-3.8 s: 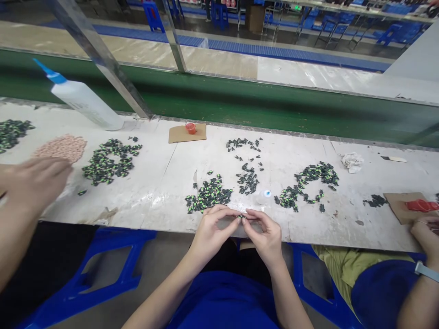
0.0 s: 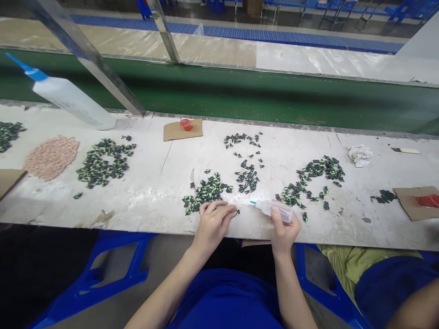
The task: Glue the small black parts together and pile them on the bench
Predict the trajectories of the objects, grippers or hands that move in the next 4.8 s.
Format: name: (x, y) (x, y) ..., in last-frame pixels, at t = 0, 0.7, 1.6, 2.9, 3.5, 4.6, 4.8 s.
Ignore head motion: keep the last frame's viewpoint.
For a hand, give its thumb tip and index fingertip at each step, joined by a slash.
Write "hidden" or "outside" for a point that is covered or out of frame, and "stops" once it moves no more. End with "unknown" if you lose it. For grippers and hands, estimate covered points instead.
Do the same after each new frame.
small glue bottle with blue tip: (276, 211) (264, 199) (263, 197) (263, 197) (263, 197) (264, 208) (263, 213)
small black and green part: (237, 211) (237, 212) (237, 212) (245, 224) (246, 224) (308, 212) (308, 212)
small black part: hidden hidden (245, 215) (246, 224) (248, 224) hidden hidden
left hand: (232, 210)/(236, 210) (238, 188)/(242, 190) (233, 212)/(239, 211) (243, 227)/(246, 227) (242, 222)/(250, 224) (226, 203)/(229, 203) (228, 204)/(232, 196)
right hand: (271, 207)/(270, 205) (259, 205)/(277, 193) (247, 218)/(245, 216) (245, 228)/(253, 217) (249, 226)/(257, 210) (254, 210)/(262, 204) (254, 217)/(262, 214)

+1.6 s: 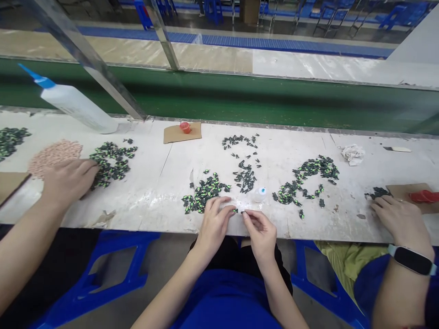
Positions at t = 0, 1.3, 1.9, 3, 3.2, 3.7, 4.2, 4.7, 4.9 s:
small glue bottle with blue tip: (259, 196) (259, 196) (259, 196) (261, 205) (260, 209) (257, 209) stops
small black and green part: (235, 210) (243, 222) (244, 222) (304, 209) stops
small black part: (242, 212) (244, 221) (245, 221) hidden hidden hidden hidden hidden hidden
small black and green part: hidden hidden hidden (227, 201) (228, 202) (231, 209) stops
left hand: (231, 210)/(237, 209) (241, 223)/(243, 223) (240, 218)/(247, 220) (224, 202)/(227, 201) (226, 203)/(230, 195) (227, 208)/(231, 195) (228, 208)/(231, 196) stops
right hand: (244, 215)/(242, 214) (243, 224)/(250, 214) (246, 222)/(254, 208) (251, 207)/(259, 202) (251, 213)/(259, 211) (254, 206)/(256, 210) (251, 205)/(253, 212) stops

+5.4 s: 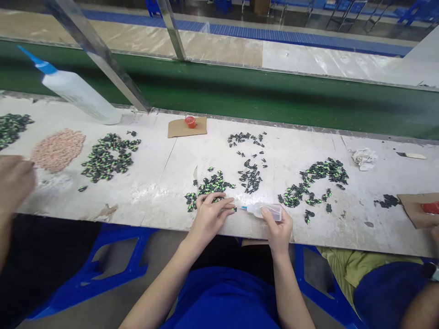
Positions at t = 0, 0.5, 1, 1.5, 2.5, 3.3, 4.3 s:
small glue bottle with blue tip: (265, 211) (267, 199) stops
small black and green part: (235, 209) (235, 210) (235, 210) (236, 211) (238, 212) (243, 218) (250, 226)
small black part: hidden hidden hidden (253, 208) (243, 214) (245, 218) (251, 225)
left hand: (230, 209)/(234, 202) (244, 187)/(250, 189) (244, 192)/(250, 197) (248, 204)/(252, 208) (231, 210)/(236, 212) (240, 220)/(242, 220) (248, 229)/(250, 229)
right hand: (264, 208)/(265, 213) (258, 202)/(276, 201) (257, 220)/(261, 217) (253, 218)/(251, 211) (245, 215)/(243, 215) (248, 220)/(245, 219) (252, 230)/(253, 224)

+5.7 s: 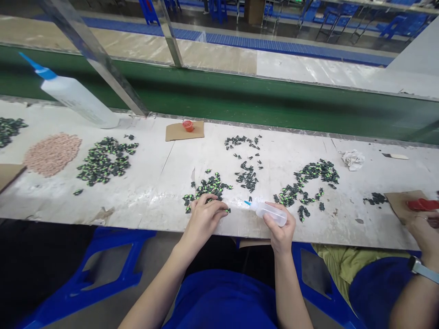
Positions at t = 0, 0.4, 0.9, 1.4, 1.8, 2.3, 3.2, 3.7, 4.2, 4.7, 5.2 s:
small glue bottle with blue tip: (270, 212) (254, 211) (252, 210) (253, 210) (252, 212) (255, 203) (231, 203) stops
small black and green part: (228, 210) (228, 211) (229, 210) (228, 210) (228, 210) (227, 209) (217, 215) (232, 223) (234, 224) (239, 227) (243, 224)
small black part: (250, 198) (250, 198) (250, 198) (250, 198) (250, 198) (250, 198) (248, 198) (236, 220) (236, 222) (240, 225) (244, 223)
left hand: (224, 209)/(227, 211) (224, 210)/(225, 208) (224, 210)/(225, 208) (225, 209)/(225, 208) (224, 210)/(225, 208) (224, 210)/(227, 205) (213, 218)/(217, 213) (228, 226)/(234, 221) (231, 227)/(237, 222) (236, 230)/(241, 225) (240, 228)/(247, 220)
right hand: (261, 213)/(263, 207) (250, 206)/(250, 212) (249, 206)/(247, 210) (250, 206)/(249, 211) (249, 207)/(248, 212) (251, 208)/(259, 206) (252, 198)/(248, 199) (239, 226)/(230, 221) (239, 228)/(235, 222) (242, 228)/(243, 229) (245, 227)/(245, 218)

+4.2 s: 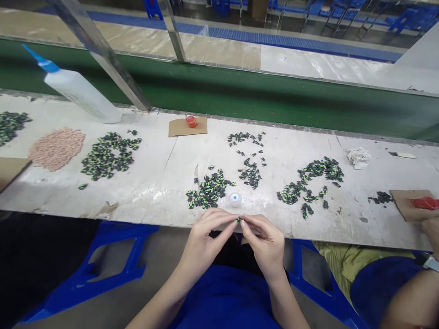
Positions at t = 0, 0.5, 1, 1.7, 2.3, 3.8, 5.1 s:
small glue bottle with blue tip: (235, 200) (235, 200) (235, 200) (235, 200) (272, 207) (263, 203) (267, 197)
small black and green part: (238, 220) (243, 223) (247, 220) hidden hidden hidden hidden
left hand: (235, 224)/(241, 219) (240, 226)/(245, 222) (244, 224)/(251, 217) (224, 195)/(229, 193) (230, 206)/(237, 213) (235, 208)/(235, 207) (236, 208)/(237, 203)
right hand: (243, 225)/(239, 218) (245, 225)/(247, 226) (248, 223)/(249, 215) (234, 207)/(241, 192) (269, 211)/(270, 205) (264, 201)/(261, 209) (261, 204)/(270, 200)

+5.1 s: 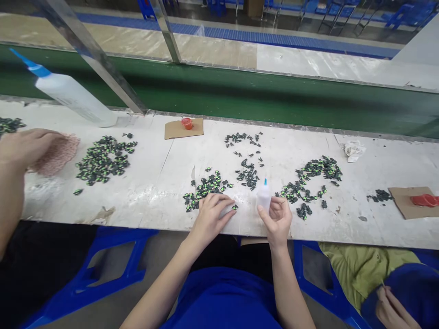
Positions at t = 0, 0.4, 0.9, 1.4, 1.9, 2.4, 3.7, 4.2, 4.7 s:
small glue bottle with blue tip: (264, 198) (230, 196) (230, 196) (230, 196) (230, 196) (230, 196) (230, 196) (230, 196) (250, 203)
small black and green part: (235, 207) (222, 209) (224, 216) (232, 216) (234, 218) (239, 220) (246, 225) hidden hidden
small black part: hidden hidden (244, 182) (242, 215) (237, 216) (241, 219) (247, 224) hidden hidden
left hand: (234, 209)/(234, 205) (218, 210)/(221, 209) (218, 218)/(221, 216) (226, 218)/(231, 215) (232, 220)/(237, 217) (237, 222)/(240, 219) (238, 226)/(250, 224) (218, 199)/(225, 196) (223, 206)/(231, 205)
right hand: (258, 205)/(267, 201) (227, 205)/(236, 188) (244, 181)/(241, 183) (249, 215)/(241, 209) (240, 220)/(232, 213) (243, 222)/(242, 211) (244, 227)/(246, 217) (271, 201)/(276, 192) (238, 208)/(246, 201)

